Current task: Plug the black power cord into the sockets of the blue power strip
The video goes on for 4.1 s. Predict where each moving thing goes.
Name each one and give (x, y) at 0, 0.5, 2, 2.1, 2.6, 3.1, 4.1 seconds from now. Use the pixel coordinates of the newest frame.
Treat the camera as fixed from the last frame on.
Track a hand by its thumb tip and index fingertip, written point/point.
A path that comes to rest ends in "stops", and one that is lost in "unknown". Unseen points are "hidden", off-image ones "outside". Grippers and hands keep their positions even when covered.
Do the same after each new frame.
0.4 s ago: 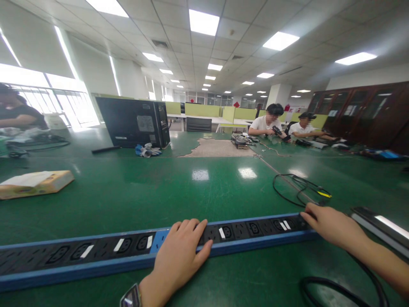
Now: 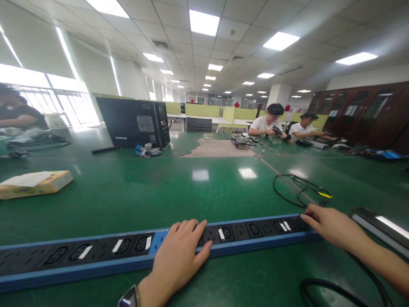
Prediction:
black power cord with plug: (362, 267) hidden (311, 264) (300, 264) (296, 262) (295, 268) (269, 267)

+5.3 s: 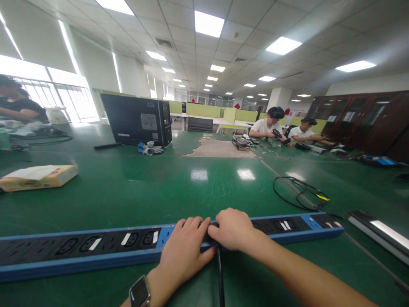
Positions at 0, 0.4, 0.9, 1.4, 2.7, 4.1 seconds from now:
black power cord with plug: (220, 269) (220, 269) (220, 259) (221, 263) hidden (157, 266)
left hand: (211, 246)/(212, 223) (208, 247)/(212, 218) (219, 240)/(210, 260) (218, 231)/(228, 244) unknown
right hand: (211, 225)/(218, 229) (210, 223)/(219, 233) (230, 217)/(228, 217) (226, 227)/(223, 218) stops

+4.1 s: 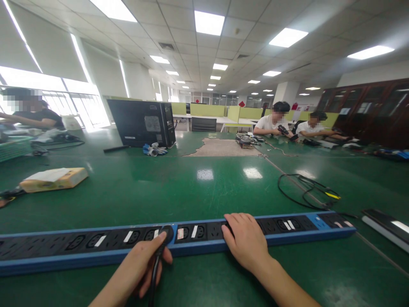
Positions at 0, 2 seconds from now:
black power cord with plug: (157, 263) (80, 251)
left hand: (168, 229)/(171, 264) (66, 221)/(74, 221)

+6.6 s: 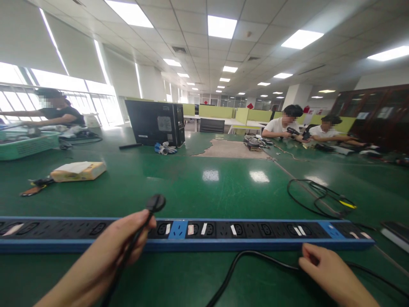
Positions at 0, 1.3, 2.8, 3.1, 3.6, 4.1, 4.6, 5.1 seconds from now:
black power cord with plug: (131, 246) (166, 260) (206, 258) (219, 264) (229, 268) (221, 261) stops
left hand: (150, 212)/(150, 229) (179, 235)/(176, 251) (214, 233)/(225, 234) (226, 236)/(231, 238) (230, 238)/(235, 242) (225, 232)/(231, 245) (226, 224)/(216, 245) (215, 227)/(221, 223)
right hand: (300, 258)/(310, 268) (299, 243)/(305, 253) (301, 242)/(307, 256) (304, 243)/(309, 256) (258, 238)/(253, 228) (219, 222)/(218, 223) (222, 223)/(220, 223) (221, 223)/(221, 224)

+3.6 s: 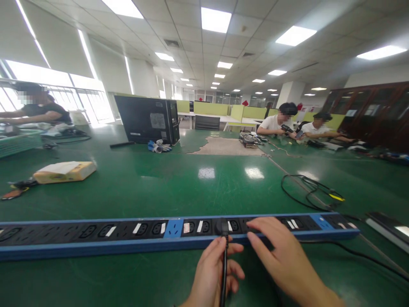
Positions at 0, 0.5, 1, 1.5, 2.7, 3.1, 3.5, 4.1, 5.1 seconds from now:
black power cord with plug: (224, 264) (217, 258) (220, 256) (219, 259) (294, 251) (321, 251) (320, 251) (311, 255) (313, 262)
left hand: (225, 235)/(231, 238) (220, 229)/(226, 241) (221, 222)/(211, 243) (211, 225)/(216, 221) stops
right hand: (253, 234)/(248, 225) (215, 220)/(214, 220) (218, 220)/(216, 221) (216, 221)/(217, 221) (258, 214)/(258, 216) (271, 214)/(270, 218) (275, 213)/(273, 216) (273, 221)/(272, 217) (274, 218)/(292, 230)

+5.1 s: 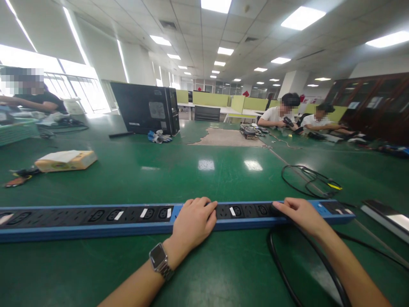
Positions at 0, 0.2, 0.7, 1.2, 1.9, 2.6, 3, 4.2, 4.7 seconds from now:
black power cord with plug: (311, 242) (311, 243) (310, 242) (313, 245) (362, 243) (364, 248) (376, 238) hidden (394, 230)
right hand: (275, 204)/(292, 215) (275, 204)/(291, 215) (274, 203)/(291, 213) (275, 201)/(292, 210) (316, 205)/(314, 205) (310, 207)/(310, 206) (323, 192)/(322, 191) unknown

